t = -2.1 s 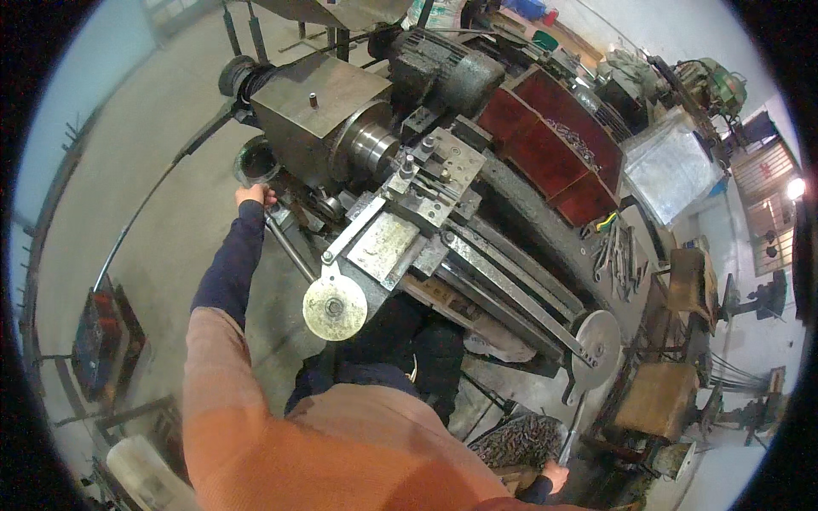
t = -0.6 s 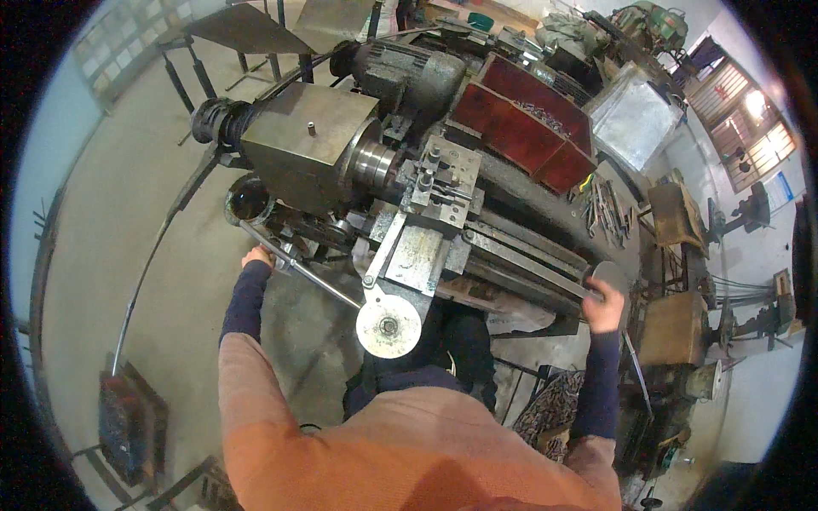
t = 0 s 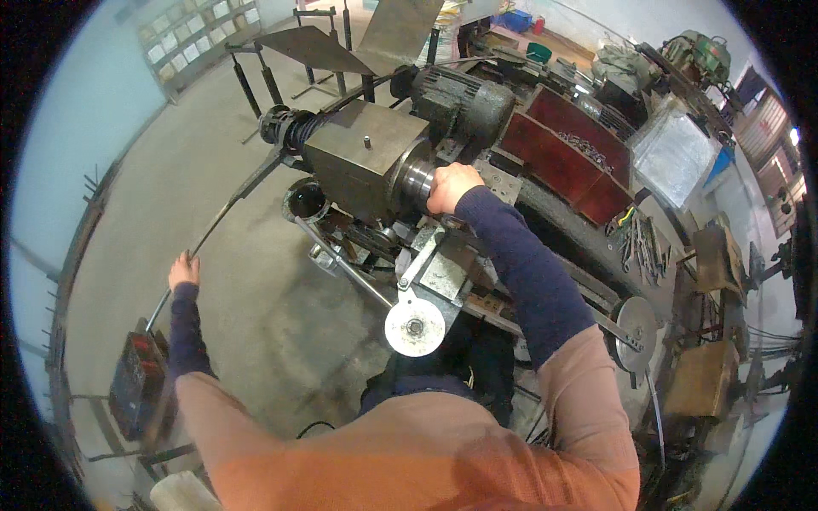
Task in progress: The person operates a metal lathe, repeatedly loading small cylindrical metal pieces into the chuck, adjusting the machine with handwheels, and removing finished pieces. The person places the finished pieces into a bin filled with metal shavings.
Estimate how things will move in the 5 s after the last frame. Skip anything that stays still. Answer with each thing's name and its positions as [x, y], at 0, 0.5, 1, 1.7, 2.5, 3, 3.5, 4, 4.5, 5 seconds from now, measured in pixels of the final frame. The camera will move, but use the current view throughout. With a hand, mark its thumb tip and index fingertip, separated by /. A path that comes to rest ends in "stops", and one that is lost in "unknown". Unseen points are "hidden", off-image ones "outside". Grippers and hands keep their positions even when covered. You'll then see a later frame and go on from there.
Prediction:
long bent steel collet lever: [204, 238] [246, 254] stops
small hollow metal cylinder: hidden [442, 195] [462, 279] [470, 290] [572, 203] [563, 220] [467, 278] [472, 301] [465, 289] [466, 299]
small metal plug gauge: [367, 142] [367, 142] [367, 142] [367, 142] [367, 142] [363, 139] [400, 203] [449, 291] [443, 289] [456, 295]
left hand: [196, 255]/[187, 254] [251, 280]/[232, 278] [455, 272]/[458, 285] [464, 282]/[471, 298] [387, 217]/[387, 217] [368, 143]/[359, 130] [452, 281]/[457, 267] [457, 304]/[465, 292] [443, 297]/[449, 284] [461, 310]/[472, 298]
right hand: [439, 202]/[443, 192] [447, 208]/[451, 196] [475, 310]/[470, 296] [482, 328]/[472, 300] [575, 234]/[573, 208] [560, 251]/[562, 222] [491, 315]/[469, 291] [494, 335]/[473, 314] [487, 323]/[463, 304] [491, 334]/[469, 315]

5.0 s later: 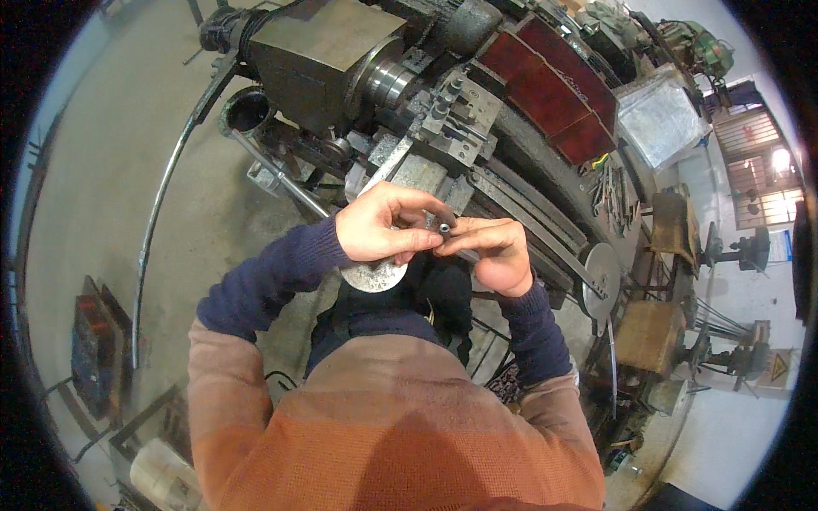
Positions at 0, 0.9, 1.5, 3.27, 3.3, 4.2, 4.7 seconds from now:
long bent steel collet lever: [162, 188] [162, 188] [162, 188] [130, 153] [133, 148] [144, 142] [144, 142]
small hollow metal cylinder: [444, 229] [445, 224] [447, 222] [417, 106] [418, 108] hidden hidden
left hand: [439, 242]/[450, 227] [427, 224]/[444, 237] [431, 223]/[448, 236] [118, 177]/[117, 176] [116, 173]/[115, 172] [245, 169]/[243, 164] [244, 135]/[240, 141]
right hand: [476, 275]/[444, 246] [460, 275]/[454, 234] [463, 278]/[452, 233] [421, 121]/[418, 112] [420, 121]/[418, 112] [595, 284]/[601, 270] [594, 367]/[597, 373]

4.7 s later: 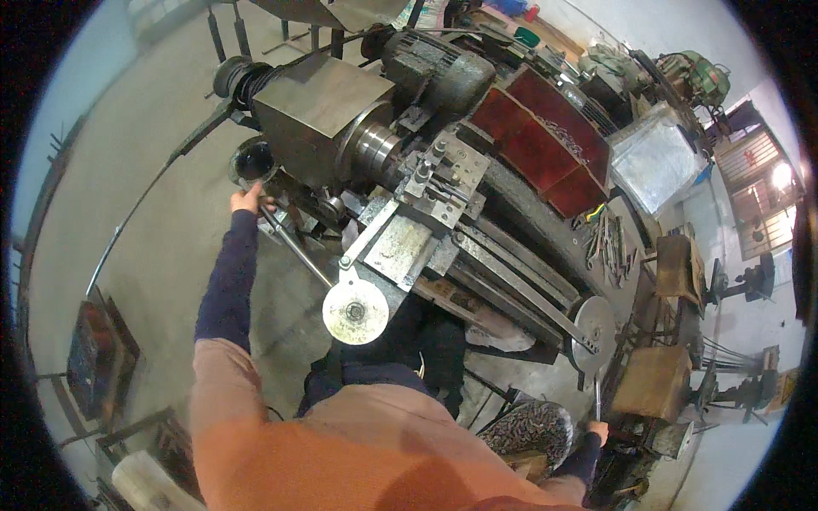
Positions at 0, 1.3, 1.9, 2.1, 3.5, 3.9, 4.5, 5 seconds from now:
small hollow metal cylinder: hidden hidden hidden hidden [409, 249] [446, 291] [458, 289] hidden
left hand: [255, 182]/[251, 187] [266, 190]/[262, 188] [277, 215]/[264, 214] [277, 223]/[270, 216] [333, 244]/[335, 243] [438, 277]/[440, 300] [441, 282]/[444, 309] [345, 234]/[353, 238]
right hand: [593, 422]/[596, 428] [607, 407]/[618, 409] [556, 409]/[566, 401] [576, 388]/[585, 376] [423, 291]/[412, 262] [450, 331]/[451, 307] [465, 335]/[457, 298] [554, 206]/[576, 170]

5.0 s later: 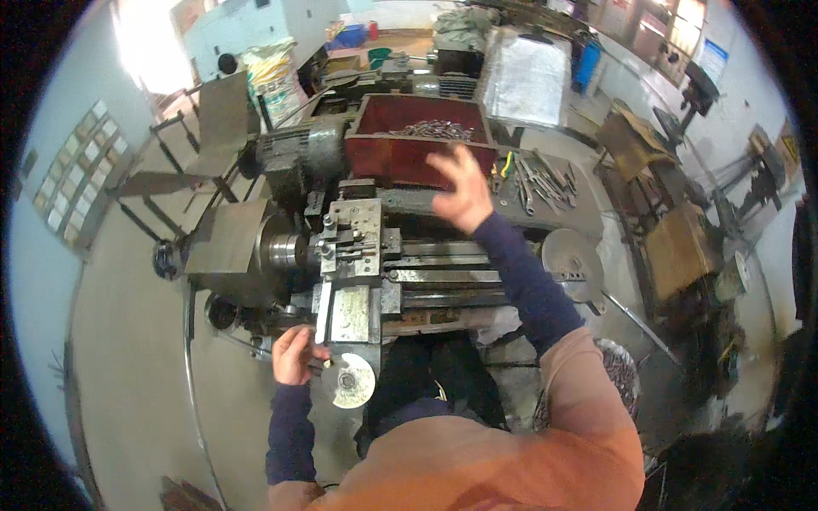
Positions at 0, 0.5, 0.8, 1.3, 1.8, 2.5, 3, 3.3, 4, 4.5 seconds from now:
small hollow metal cylinder: hidden hidden hidden hidden [607, 399] [451, 363] [439, 361] [435, 355] stops
left hand: [304, 331]/[313, 330] [277, 325]/[273, 315] [271, 318]/[269, 308] [271, 317]/[269, 310] [288, 329]/[288, 319] [440, 353]/[453, 368] [427, 356]/[441, 370] [425, 349]/[437, 364] [421, 344]/[435, 359] [427, 349]/[430, 356]
right hand: [441, 198]/[435, 158] [533, 382]/[539, 361] [605, 411]/[611, 403] [590, 413]/[596, 413] [601, 405]/[607, 397] [473, 395]/[456, 370] [463, 389]/[443, 366] [458, 381]/[437, 359] [454, 375]/[434, 353] [451, 377]/[432, 358]

